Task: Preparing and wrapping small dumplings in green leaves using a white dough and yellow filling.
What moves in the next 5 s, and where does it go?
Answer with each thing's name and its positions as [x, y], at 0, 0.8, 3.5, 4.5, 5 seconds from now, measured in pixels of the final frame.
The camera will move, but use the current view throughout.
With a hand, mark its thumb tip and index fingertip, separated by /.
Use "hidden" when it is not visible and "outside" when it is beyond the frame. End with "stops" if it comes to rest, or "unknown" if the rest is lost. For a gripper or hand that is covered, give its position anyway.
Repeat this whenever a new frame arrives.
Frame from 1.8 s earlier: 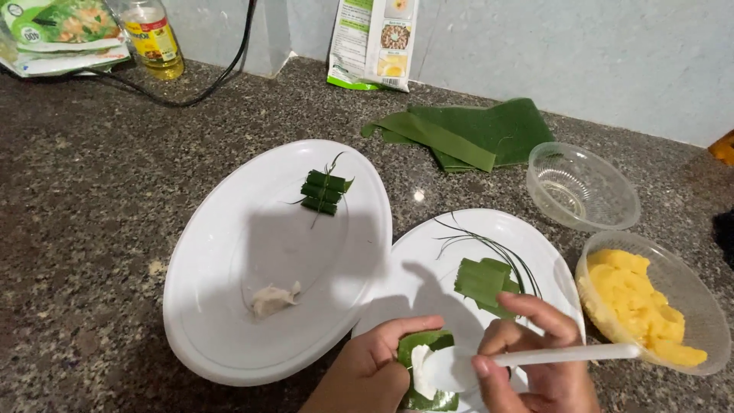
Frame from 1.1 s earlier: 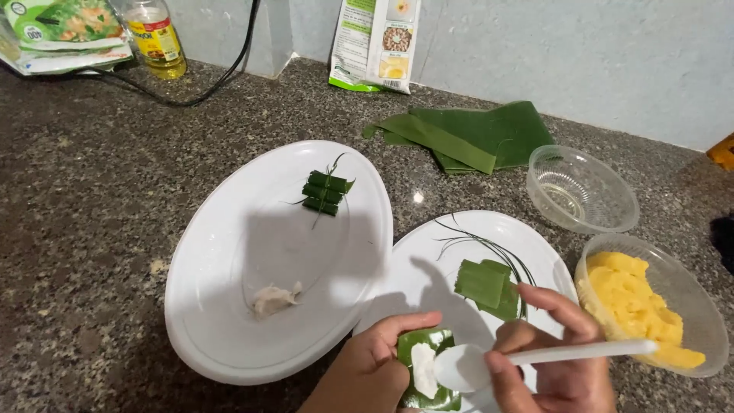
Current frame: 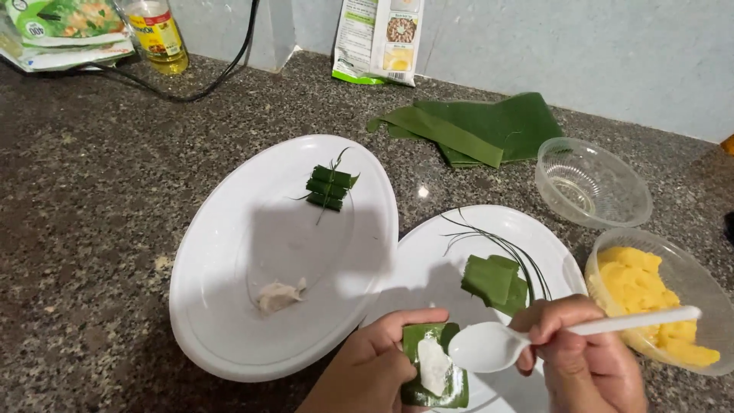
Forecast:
white plastic spoon: [550, 333] outside outside [583, 390] [577, 385]
banana leaf wrapper with white dough: [435, 365] [433, 356] [381, 343] [471, 375] [472, 372]
left hand: [401, 369]/[450, 317] [413, 363]/[443, 317] [368, 332]/[356, 320] [449, 355]/[467, 356] [446, 352]/[443, 343]
right hand: [566, 338]/[535, 341] outside outside [633, 407]/[611, 404] [626, 399]/[607, 400]

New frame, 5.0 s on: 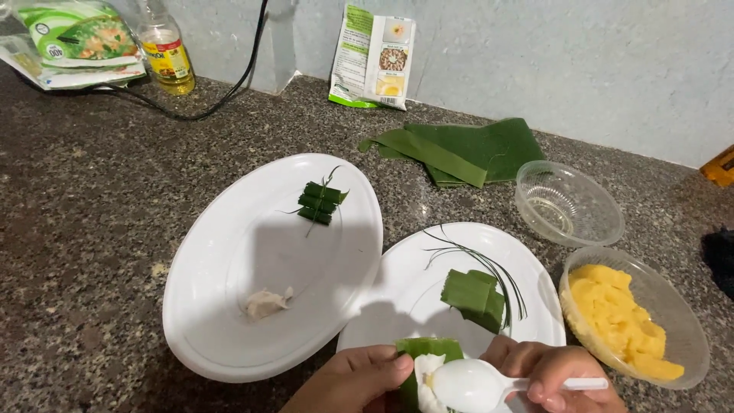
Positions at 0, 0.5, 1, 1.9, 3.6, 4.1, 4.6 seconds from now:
white plastic spoon: [512, 384] [516, 379] [501, 343] [469, 338] stops
banana leaf wrapper with white dough: [429, 376] [431, 379] [417, 346] [447, 402] [444, 402] [443, 404] [436, 400]
left hand: [405, 357]/[407, 350] [410, 367]/[419, 368] [397, 357]/[423, 332] [413, 389]/[444, 384] [439, 394]/[441, 360] [431, 393]/[435, 361] [420, 381]/[431, 354]
right hand: [552, 397]/[536, 398] [559, 392]/[542, 390] [494, 380]/[483, 331] [468, 389]/[465, 370] [527, 376]/[458, 410] unknown

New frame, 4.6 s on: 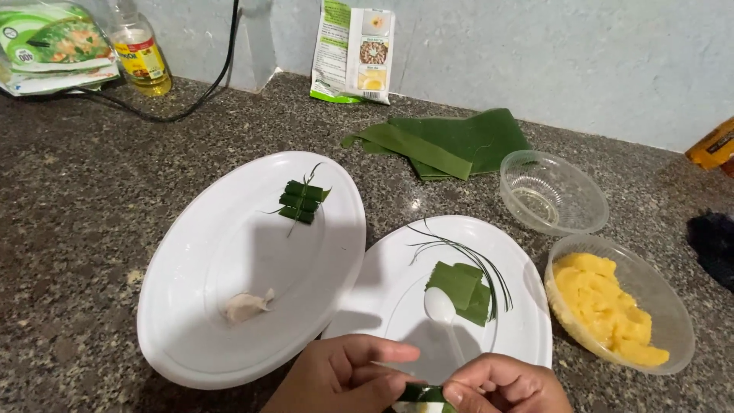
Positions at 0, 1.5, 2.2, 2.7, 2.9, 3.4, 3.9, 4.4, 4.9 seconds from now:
banana leaf wrapper with white dough: [422, 398] [418, 389] [419, 394] [420, 404] [420, 407] [429, 401] [428, 388] [438, 390] [432, 410]
left hand: [402, 380]/[415, 352] [421, 409]/[425, 358] [414, 408]/[425, 366] outside/[423, 374] outside/[424, 379] outside/[421, 376] [416, 408]/[417, 365] outside/[424, 375] outside
right hand: [443, 390]/[451, 398] [441, 412]/[444, 402] [445, 411]/[454, 399] [436, 411]/[449, 377] outside/[438, 362] outside/[451, 368] [453, 386]/outside [463, 378]/[459, 400] [443, 401]/[441, 407]

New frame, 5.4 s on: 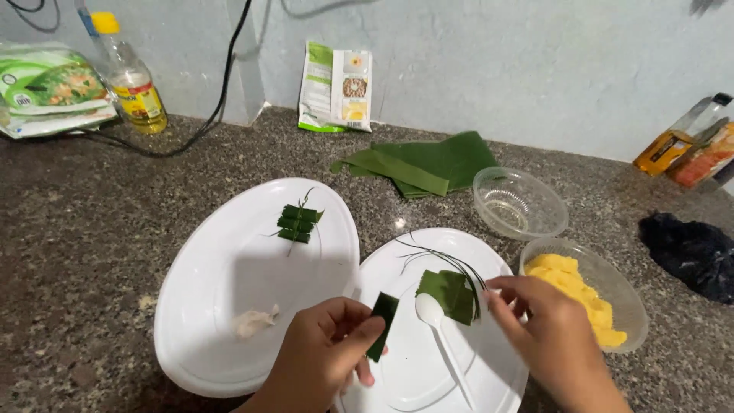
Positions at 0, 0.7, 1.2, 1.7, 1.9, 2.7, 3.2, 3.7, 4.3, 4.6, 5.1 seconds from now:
banana leaf wrapper with white dough: [382, 326] [374, 318] [370, 317] [370, 320] [372, 320] [391, 326] [402, 342] [386, 319] [349, 284] [370, 308] [347, 327]
thin leaf strip tie: hidden hidden hidden [469, 262] [477, 263] [507, 196] [381, 291] [373, 308] [350, 298] [363, 314] [350, 337]
left hand: [381, 324]/[380, 332] [370, 320]/[370, 323] [367, 317]/[369, 320] [367, 321]/[369, 319] [367, 322]/[369, 320] [381, 331]/[386, 325] [393, 346]/[396, 301] [372, 322]/[376, 309] [340, 282]/[348, 274] [363, 302]/[367, 296] [360, 322]/[347, 333]
right hand: [491, 303]/[487, 286] [483, 268]/[476, 288] [468, 259]/[468, 270] [466, 254]/[470, 255] [467, 251]/[466, 247] [512, 202]/[508, 193] [395, 306]/[396, 309] [387, 321]/[385, 296] [386, 346]/[378, 333] [368, 354]/[357, 338] [366, 356]/[358, 335]

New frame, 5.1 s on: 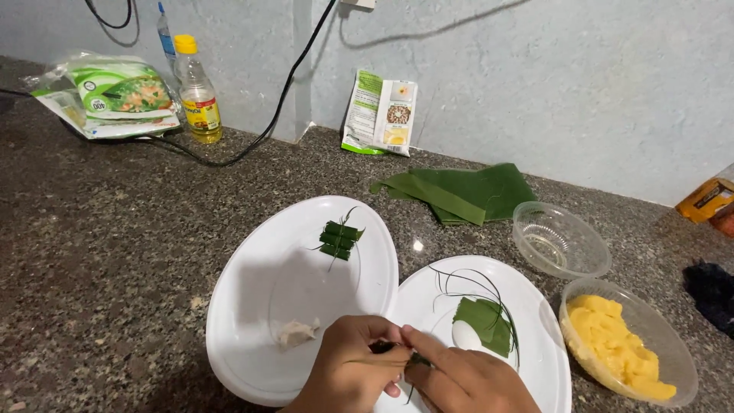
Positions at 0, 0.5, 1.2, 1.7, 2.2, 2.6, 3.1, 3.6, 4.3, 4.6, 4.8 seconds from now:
banana leaf wrapper with white dough: [396, 351] [396, 354] [403, 340] [413, 344] [417, 340] [417, 342] [422, 338] [435, 333] [422, 332] [413, 337] [417, 346]
thin leaf strip tie: [401, 363] [412, 356] [427, 346] [429, 340] [427, 350] [424, 350] [422, 350] [432, 346] [416, 334] [408, 337] [411, 345]
left hand: [408, 348]/[397, 358] [411, 349]/[408, 366] [407, 333]/[409, 331] [405, 341]/[431, 349] [413, 336]/[422, 337] [417, 337]/[423, 340] [420, 342]/[423, 332] [426, 350]/[433, 340] [404, 318]/[407, 323] [383, 307]/[387, 320] [395, 311]/[395, 327]
right hand: [420, 384]/[411, 361] [430, 363]/[406, 336] [442, 349]/[444, 350] [439, 352]/[453, 361] [429, 354]/[454, 356] [428, 365]/[426, 349] [427, 368]/[422, 358] [441, 357]/[442, 354] [428, 363]/[429, 347] [418, 370]/[431, 349] [417, 372]/[425, 325]

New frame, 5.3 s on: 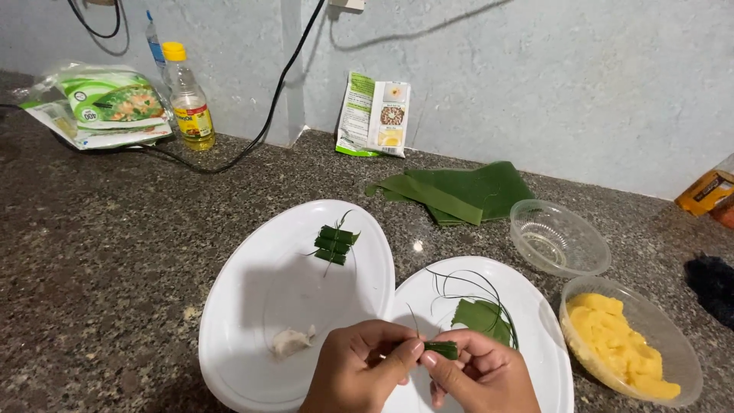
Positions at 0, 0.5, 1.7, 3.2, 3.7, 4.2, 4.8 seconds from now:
banana leaf wrapper with white dough: [429, 350] [414, 346] [434, 371] [443, 375] [448, 394] [437, 369] [429, 364]
thin leaf strip tie: [417, 338] [406, 342] [425, 361] [423, 355] [433, 371] [437, 356] [431, 349]
left hand: [418, 347]/[419, 346] [402, 330]/[409, 338] [423, 351]/[423, 362] [426, 361]/[422, 368] [431, 385]/[425, 387] [425, 364]/[427, 360] [423, 350]/[422, 359]
right hand: [424, 360]/[424, 350] [409, 370]/[413, 382] [424, 383]/[415, 378] [442, 390]/[432, 360] [460, 374]/[447, 365] [442, 363]/[441, 359] [439, 356]/[437, 346]

